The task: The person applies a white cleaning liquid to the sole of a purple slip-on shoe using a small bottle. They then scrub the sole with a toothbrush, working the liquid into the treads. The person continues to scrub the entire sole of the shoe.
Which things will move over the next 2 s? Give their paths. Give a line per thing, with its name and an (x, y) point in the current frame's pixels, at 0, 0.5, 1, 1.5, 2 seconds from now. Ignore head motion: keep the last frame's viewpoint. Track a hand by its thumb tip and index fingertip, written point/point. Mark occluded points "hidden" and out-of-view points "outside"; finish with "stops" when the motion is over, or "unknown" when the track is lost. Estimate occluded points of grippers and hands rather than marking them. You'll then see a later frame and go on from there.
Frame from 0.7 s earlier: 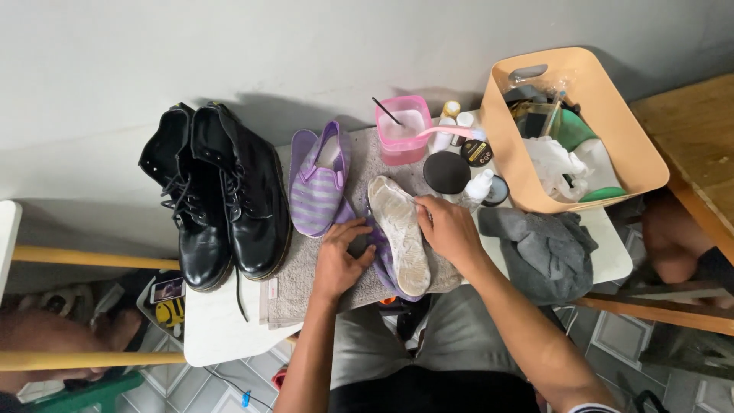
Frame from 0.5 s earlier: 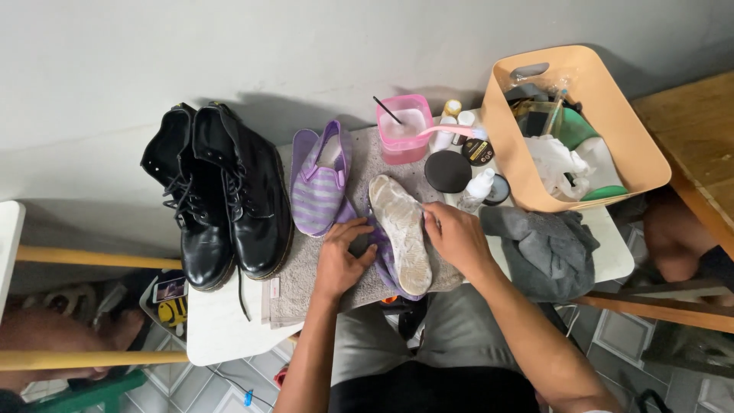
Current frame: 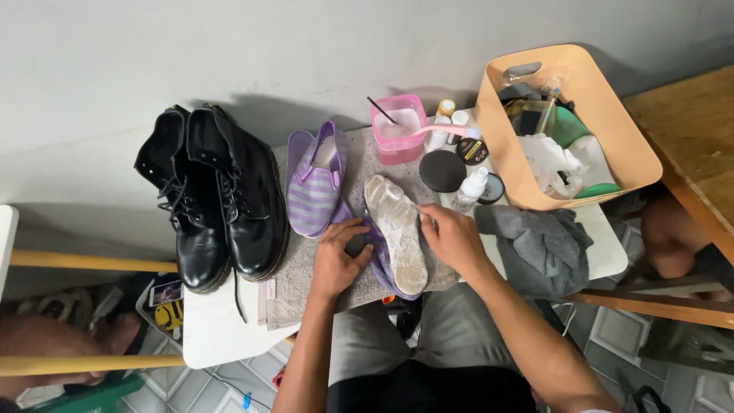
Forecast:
white toothbrush: (414, 209) (377, 205) (402, 192) (411, 208) (386, 210)
right hand: (424, 217)/(416, 216) (398, 205)/(395, 204) (409, 203)/(407, 201) (419, 214)/(414, 210) (408, 212)/(405, 212)

